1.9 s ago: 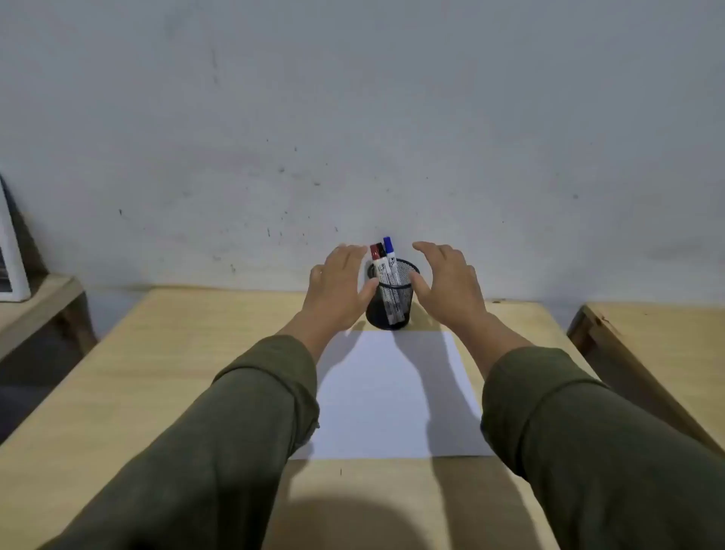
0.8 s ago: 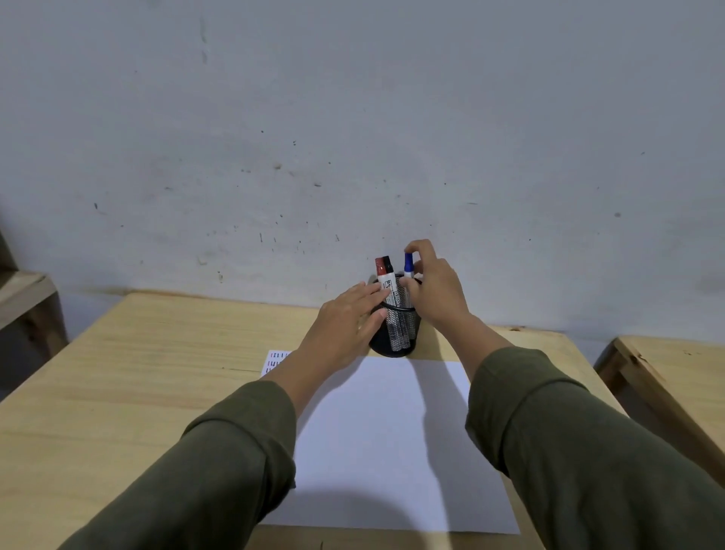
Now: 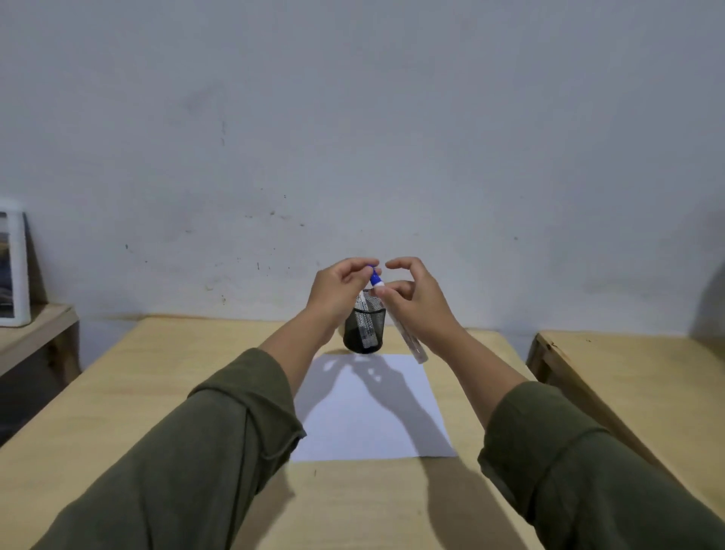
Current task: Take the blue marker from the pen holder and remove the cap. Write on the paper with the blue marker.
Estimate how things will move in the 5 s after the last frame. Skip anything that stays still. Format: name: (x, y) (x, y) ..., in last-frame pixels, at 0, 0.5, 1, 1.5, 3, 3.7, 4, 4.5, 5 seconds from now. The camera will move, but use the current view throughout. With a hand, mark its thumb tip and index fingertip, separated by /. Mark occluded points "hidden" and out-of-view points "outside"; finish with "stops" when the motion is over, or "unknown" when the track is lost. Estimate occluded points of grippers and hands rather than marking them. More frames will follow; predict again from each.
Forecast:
blue marker: (400, 320) (410, 315) (397, 312) (392, 313) (344, 364) (313, 402) (304, 410) stops
blue marker cap: (375, 278) (360, 302) (344, 290) (341, 296) (240, 383) (235, 391) stops
left hand: (369, 267)/(378, 260) (358, 282)/(360, 296) (344, 289)/(354, 278) (341, 291)/(351, 291) (242, 386)/(246, 376) (249, 441)/(219, 391) stops
right hand: (376, 287)/(386, 267) (406, 300)/(395, 299) (392, 297)/(376, 295) (387, 297)/(372, 299) (315, 360)/(315, 358) (283, 407)/(281, 412) (277, 416)/(273, 422) (275, 418)/(273, 425) (275, 423)/(274, 429)

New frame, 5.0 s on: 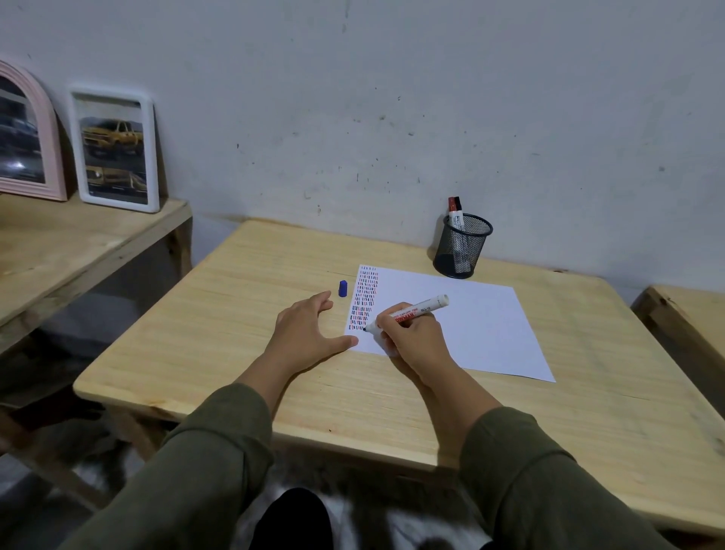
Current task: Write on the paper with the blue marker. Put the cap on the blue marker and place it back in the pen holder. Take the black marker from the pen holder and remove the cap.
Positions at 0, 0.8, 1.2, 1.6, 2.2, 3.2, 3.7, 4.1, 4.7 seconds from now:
blue marker: (408, 314) (446, 295) (476, 271) (502, 264) (516, 259) (502, 192) (483, 209) (469, 229) (465, 228)
blue marker cap: (342, 288) (348, 286) (399, 259) (436, 252) (462, 247) (511, 152) (487, 177) (467, 202) (461, 199)
left hand: (358, 337)/(326, 287) (343, 286)/(351, 278) (392, 258)/(395, 249) (428, 250)/(431, 245) (454, 240)/(455, 239) (461, 204)/(444, 199) (461, 225)/(451, 215) stops
right hand: (382, 320)/(379, 326) (419, 288)/(412, 285) (447, 263)/(444, 262) (470, 256)/(467, 256) (483, 245)/(473, 246) (501, 192)/(520, 147) (480, 207)/(483, 163) (467, 222)/(457, 190) (465, 213)/(468, 194)

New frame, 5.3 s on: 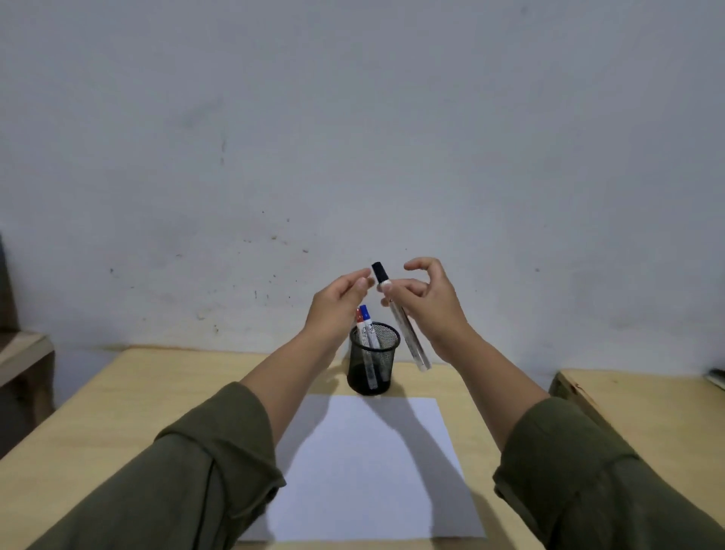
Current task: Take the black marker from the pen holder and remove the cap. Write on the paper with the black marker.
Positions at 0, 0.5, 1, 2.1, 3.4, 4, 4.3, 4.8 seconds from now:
black marker: (401, 316) (380, 357) (442, 390) (390, 393) (354, 434) (308, 462) stops
black marker cap: (379, 272) (332, 332) (374, 354) (331, 372) (225, 439) (223, 447) stops
left hand: (364, 280)/(372, 273) (344, 326)/(348, 321) (364, 345)/(380, 323) (329, 351)/(336, 364) (238, 447)/(230, 420) (249, 507)/(211, 433) stops
right hand: (385, 284)/(403, 270) (424, 365)/(401, 345) (406, 350)/(395, 357) (352, 369)/(348, 376) (318, 424)/(316, 424) (280, 475)/(279, 489) (278, 478)/(275, 490) (280, 481)/(278, 496)

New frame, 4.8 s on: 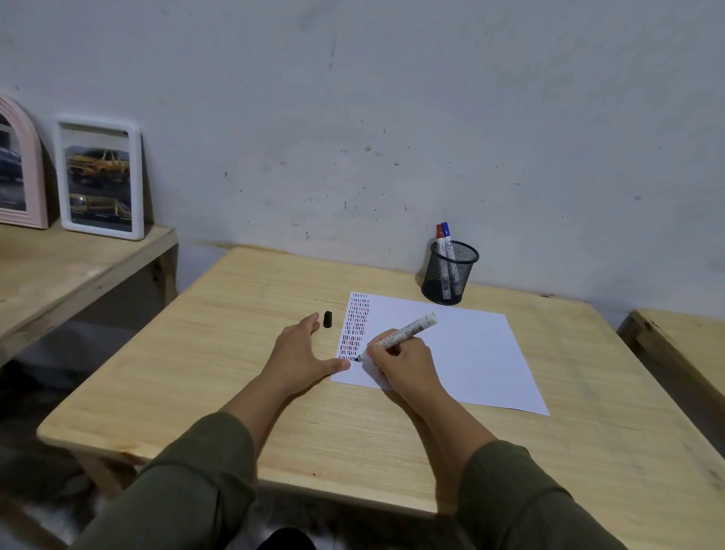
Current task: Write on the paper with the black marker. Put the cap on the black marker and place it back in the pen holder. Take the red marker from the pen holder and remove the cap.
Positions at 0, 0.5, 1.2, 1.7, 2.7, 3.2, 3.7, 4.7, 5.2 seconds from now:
black marker: (399, 337) (420, 331) (482, 287) (501, 286) (483, 274) (491, 215) (468, 238) (449, 258) (449, 258)
black marker cap: (327, 319) (327, 318) (406, 276) (439, 275) (444, 245) (498, 177) (472, 207) (443, 230) (443, 230)
left hand: (350, 362)/(314, 308) (333, 325)/(329, 303) (399, 272)/(402, 271) (432, 267)/(435, 266) (431, 243)/(431, 233) (446, 236)/(430, 228) (448, 250)/(439, 239) (445, 254)/(435, 243) (445, 255)/(434, 242)
right hand: (377, 347)/(373, 359) (389, 326)/(386, 322) (446, 279)/(449, 278) (468, 277)/(471, 279) (517, 252)/(463, 252) (486, 221)/(509, 173) (465, 239)/(465, 196) (446, 241)/(442, 222) (440, 243)/(436, 220)

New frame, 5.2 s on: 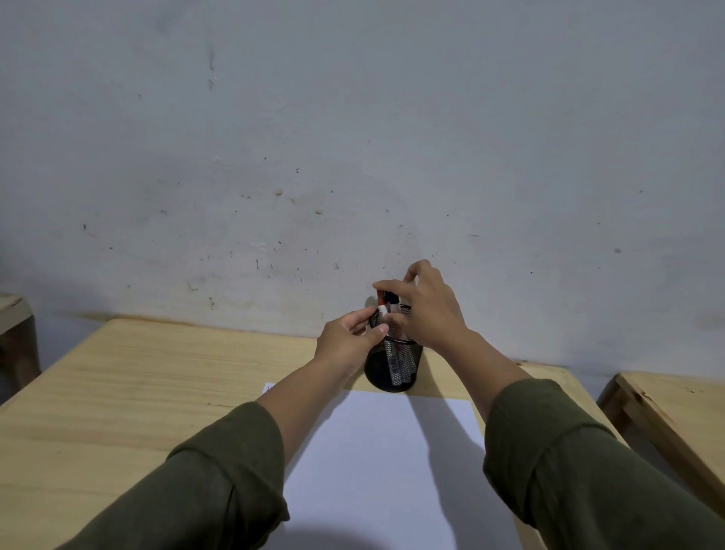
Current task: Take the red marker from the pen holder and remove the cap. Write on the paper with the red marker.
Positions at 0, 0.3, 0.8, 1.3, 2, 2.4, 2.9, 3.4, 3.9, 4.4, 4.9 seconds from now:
red marker: (390, 337) (395, 337) (422, 294) (472, 449) outside outside outside outside outside outside outside
red marker cap: (381, 297) (393, 300) (439, 256) (402, 329) (378, 395) (354, 400) (227, 410) (208, 447) (193, 477) stops
left hand: (388, 330)/(376, 309) (389, 329)/(379, 309) (379, 288)/(376, 279) (394, 311)/(408, 298) (364, 369)/(384, 341) (347, 367)/(357, 368) (220, 377)/(233, 388) (207, 471)/(203, 433) (213, 500)/(180, 440) (218, 549)/(167, 460) (219, 547)/(167, 459)
right hand: (382, 312)/(377, 280) (387, 316)/(389, 289) (427, 271)/(455, 237) (421, 348)/(420, 310) (441, 391)/(418, 389) (412, 392)/(392, 392) (360, 427)/(345, 432) (326, 454)/(310, 456) (290, 501)/(288, 494) (277, 514)/(256, 544) (270, 522)/(254, 549)

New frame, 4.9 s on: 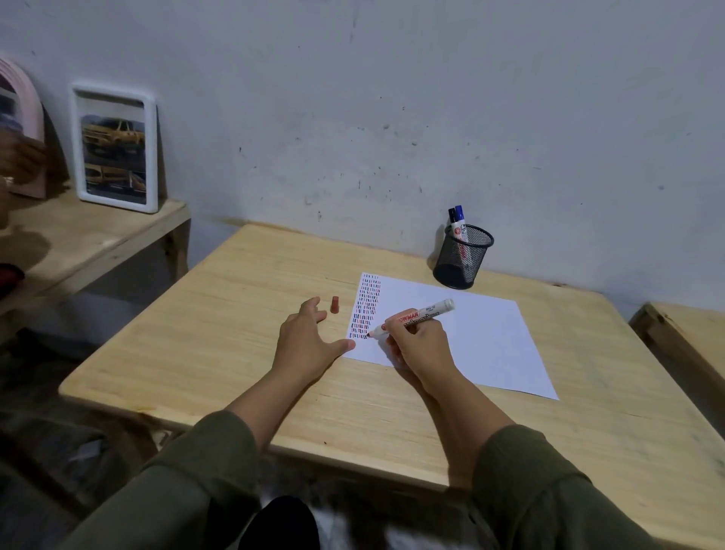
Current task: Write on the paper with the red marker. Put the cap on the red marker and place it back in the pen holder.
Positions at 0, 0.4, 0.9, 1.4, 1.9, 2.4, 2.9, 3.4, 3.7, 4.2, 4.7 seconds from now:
red marker: (412, 319) (416, 318) (442, 304) (489, 270) (505, 267) (511, 269) (491, 251) (504, 194) (486, 217) (472, 240) (472, 241)
red marker cap: (334, 304) (334, 304) (372, 284) (415, 261) (448, 261) (453, 262) (463, 214) (520, 163) (491, 190) (472, 213) (474, 211)
left hand: (354, 340)/(316, 294) (352, 333)/(316, 291) (342, 302)/(341, 292) (410, 260)/(412, 257) (443, 249)/(447, 257) (451, 252)/(455, 257) (454, 213)/(465, 204) (457, 217)/(447, 211) (461, 229)/(450, 222) (461, 234)/(451, 224) (460, 226)/(448, 220)
right hand: (389, 324)/(383, 333) (394, 321)/(387, 329) (417, 297)/(411, 295) (457, 265)/(456, 262) (475, 261)/(473, 260) (480, 259)/(468, 256) (496, 236)/(474, 230) (500, 202)/(527, 146) (481, 221)/(487, 178) (469, 235)/(465, 204) (479, 218)/(481, 189)

